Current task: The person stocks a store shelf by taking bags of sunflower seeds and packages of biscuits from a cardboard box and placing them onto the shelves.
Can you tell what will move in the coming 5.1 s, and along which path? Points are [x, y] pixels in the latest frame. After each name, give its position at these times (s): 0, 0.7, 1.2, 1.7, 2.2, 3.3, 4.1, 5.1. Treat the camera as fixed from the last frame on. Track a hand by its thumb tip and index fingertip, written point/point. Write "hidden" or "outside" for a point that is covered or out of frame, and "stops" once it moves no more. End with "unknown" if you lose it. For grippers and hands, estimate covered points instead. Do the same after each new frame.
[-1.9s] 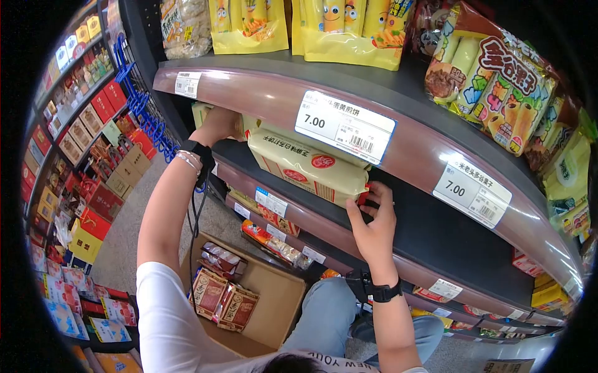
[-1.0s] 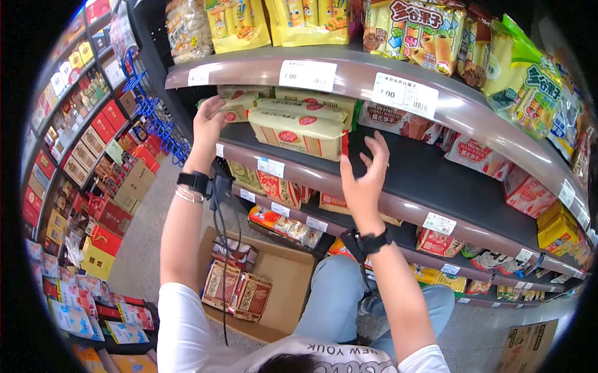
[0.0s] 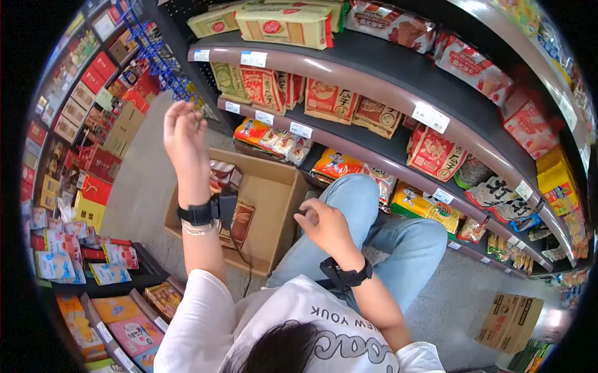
brown sunflower seed bag: [240, 224] [240, 224] [240, 224] [238, 223] [228, 202] [259, 168] [326, 169] [329, 178]
left hand: [185, 112]/[183, 102] [213, 182]/[214, 178] [220, 225]/[219, 228] [223, 238]/[220, 243] [218, 198]/[216, 197] [233, 141]/[216, 132] [306, 174]/[312, 176] unknown
right hand: [298, 219]/[307, 213] [262, 181]/[263, 183] [247, 193]/[248, 195] [237, 199]/[240, 200] [239, 202]/[242, 194] [277, 191]/[280, 174] [338, 212]/[353, 177] [349, 231]/[360, 184]

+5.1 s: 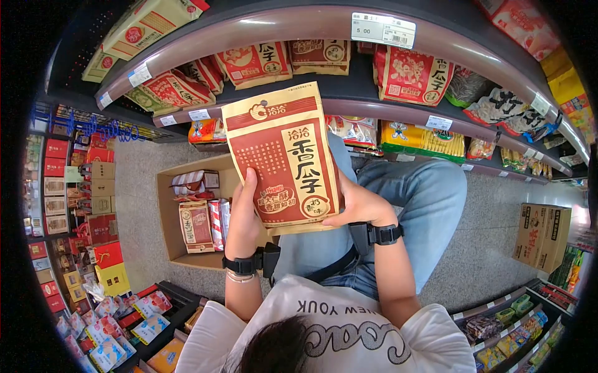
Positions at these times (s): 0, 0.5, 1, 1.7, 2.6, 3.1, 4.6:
brown sunflower seed bag: [282, 160] [297, 172] [261, 153] [227, 155] [248, 157] [261, 165] [334, 149]
right hand: [324, 226]/[320, 156] [325, 229]/[314, 179] [273, 208]/[275, 153] [285, 200]/[285, 158] [295, 212]/[295, 166] [306, 227]/[299, 176] [356, 184]/[366, 150]

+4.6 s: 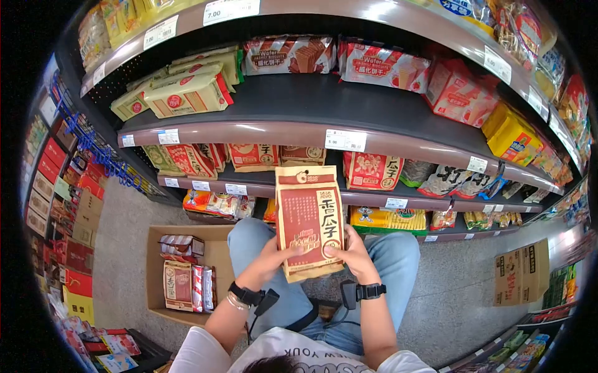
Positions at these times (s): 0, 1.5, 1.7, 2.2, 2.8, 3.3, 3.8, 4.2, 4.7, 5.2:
brown sunflower seed bag: [310, 222] [306, 168] [306, 160] stops
open cardboard box: [201, 275] [201, 275] [201, 275] [199, 274] [202, 274] [210, 280] [216, 288] stops
left hand: [302, 250]/[301, 234] [279, 166]/[276, 159] [261, 174]/[259, 169] [241, 262]/[234, 257] [259, 288]/[256, 284] [270, 293]/[276, 302] [197, 265]/[203, 272] [191, 266]/[195, 271] [171, 272]/[174, 272] [158, 252]/[163, 250]
right hand: [326, 248]/[334, 225] [319, 180]/[331, 165] [298, 183]/[305, 172] [197, 235]/[196, 227] [231, 238]/[232, 235] [213, 246]/[216, 244] [214, 258]/[217, 254] [219, 258]/[222, 255] [212, 262]/[215, 253] [205, 266]/[203, 256]

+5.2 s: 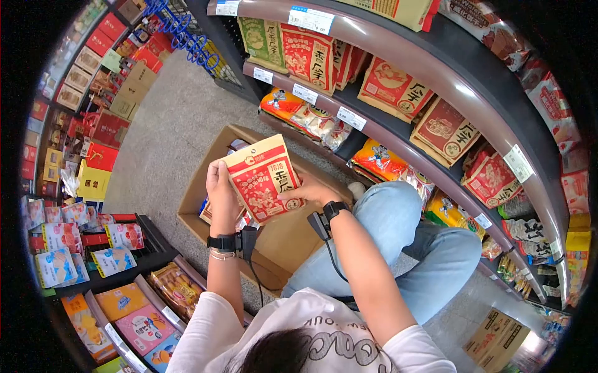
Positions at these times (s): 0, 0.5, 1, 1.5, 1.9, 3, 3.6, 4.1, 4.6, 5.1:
red sunflower seed bag: [264, 180] [264, 163] [297, 154] [329, 161] [373, 186] [472, 243] [412, 187] [392, 178] [407, 195] [424, 209]
left hand: [221, 163]/[229, 162] [267, 189]/[259, 174] [277, 182]/[260, 160] [335, 204]/[326, 178] [353, 224]/[353, 195] [458, 289]/[459, 225] [383, 218]/[392, 194] [360, 186]/[365, 175] [365, 194]/[380, 187] [406, 231]/[402, 207]
right hand: [280, 200]/[278, 182] [282, 183]/[278, 168] [308, 202]/[311, 167] [343, 236]/[353, 192] [404, 231]/[407, 194] [437, 289]/[473, 244] [430, 235]/[447, 209] [402, 231]/[408, 204] [406, 247]/[423, 208] [424, 250]/[434, 223]

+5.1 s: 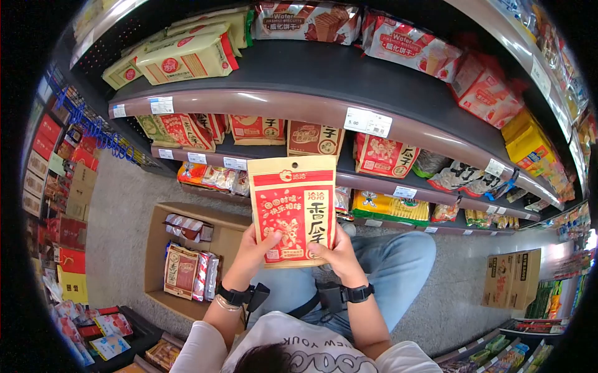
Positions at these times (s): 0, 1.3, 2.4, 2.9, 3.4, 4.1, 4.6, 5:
red sunflower seed bag: [293, 211] [322, 191] stops
left hand: [280, 235]/[277, 217] [320, 227]/[312, 209] [315, 226]/[309, 211] [315, 225]/[310, 212] [316, 227]/[309, 210] stops
right hand: [309, 245]/[315, 218] [405, 154]/[412, 153] [388, 174]/[395, 162] [395, 146]/[399, 143] stops

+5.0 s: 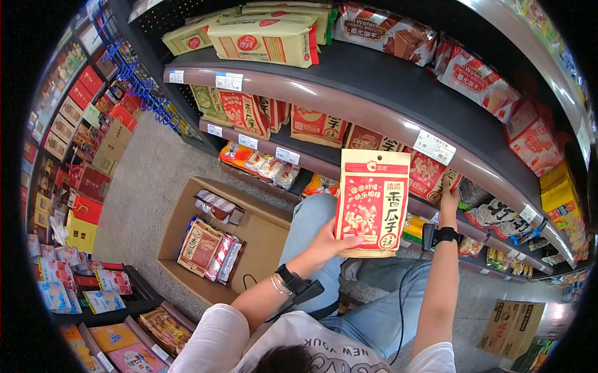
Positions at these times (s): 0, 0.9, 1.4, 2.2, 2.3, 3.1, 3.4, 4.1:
red sunflower seed bag: [372, 202] [343, 187] [309, 136] [308, 132] [309, 131] [309, 123] stops
left hand: [361, 239]/[357, 215] [331, 217]/[326, 199] [304, 161]/[290, 132] [293, 142]/[284, 125] [288, 143]/[279, 127] [221, 252]/[219, 250] [211, 257]/[212, 259] [197, 268]/[201, 267]
right hand: [446, 176]/[448, 174] [355, 212]/[371, 180] [321, 155]/[341, 124] [322, 147]/[338, 130] [325, 146]/[339, 133] [226, 246]/[231, 243] [243, 239]/[246, 236] [241, 242]/[244, 240]

